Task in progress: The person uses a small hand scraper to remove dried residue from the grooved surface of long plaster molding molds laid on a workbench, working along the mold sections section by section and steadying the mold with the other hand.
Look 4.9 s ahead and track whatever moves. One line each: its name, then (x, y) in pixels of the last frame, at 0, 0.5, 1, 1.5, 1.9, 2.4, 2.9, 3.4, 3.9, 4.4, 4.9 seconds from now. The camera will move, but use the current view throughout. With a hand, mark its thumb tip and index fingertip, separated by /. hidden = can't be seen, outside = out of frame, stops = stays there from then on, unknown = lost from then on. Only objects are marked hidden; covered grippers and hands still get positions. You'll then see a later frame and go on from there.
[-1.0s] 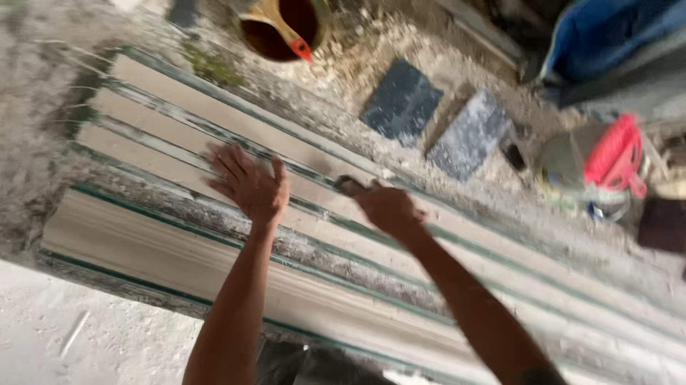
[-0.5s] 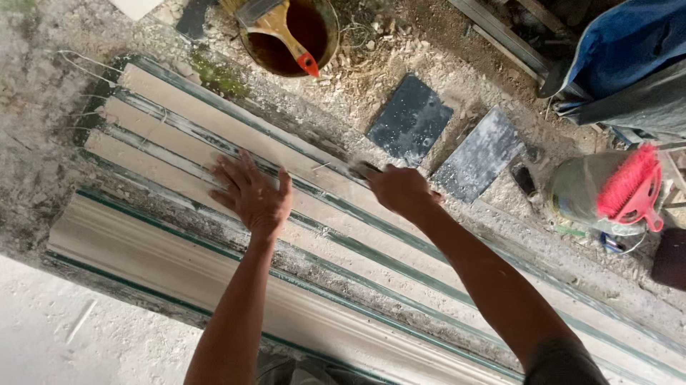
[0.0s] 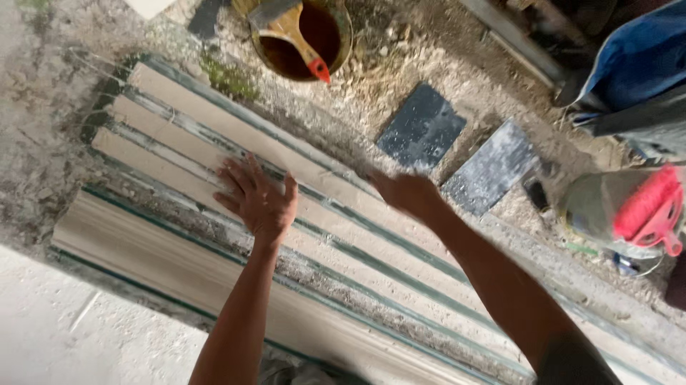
small hand scraper: (371, 174) (398, 191) (435, 217) (382, 188) (311, 155) (365, 179) (378, 195) (354, 187) (349, 173) (358, 175) (249, 126)
left hand: (290, 175)/(245, 155) (290, 176)/(247, 156) (293, 175)/(250, 155) (293, 172)/(250, 152) (291, 169)/(248, 149) (308, 186)/(265, 163) (227, 115)/(201, 77) (222, 112)/(197, 77) (206, 94)/(184, 71) (193, 93)/(182, 73) (166, 102)/(147, 84)
right hand: (384, 191)/(379, 174) (389, 200)/(380, 183) (439, 232)/(430, 208) (386, 202)/(376, 179) (318, 170)/(306, 153) (366, 194)/(361, 176) (374, 210)/(369, 182) (358, 203)/(349, 179) (344, 181)/(337, 159) (361, 186)/(361, 170) (239, 136)/(237, 125)

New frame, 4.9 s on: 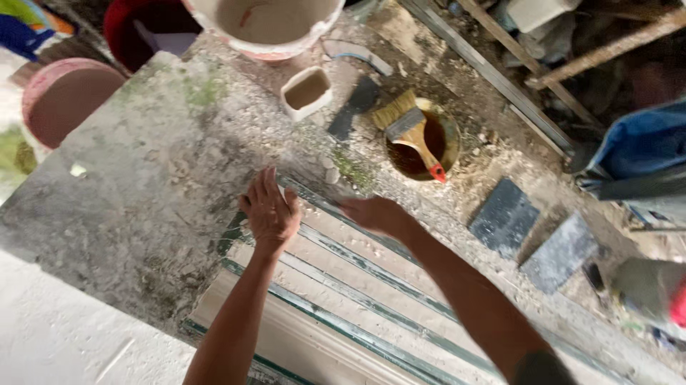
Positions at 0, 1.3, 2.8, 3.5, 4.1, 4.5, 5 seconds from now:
small hand scraper: (345, 203) (383, 207) (410, 235) (456, 250) (356, 206) (382, 222) (373, 212)
left hand: (289, 185)/(271, 168) (294, 185)/(276, 167) (288, 191)/(274, 178) (284, 165)/(276, 156) (281, 183)/(264, 169) (283, 179)/(270, 166) (287, 179)/(277, 169)
right hand: (339, 212)/(331, 200) (381, 217)/(381, 197) (414, 252)/(414, 228) (452, 263)/(455, 241) (350, 212)/(347, 196) (376, 226)/(376, 210) (362, 217)/(363, 201)

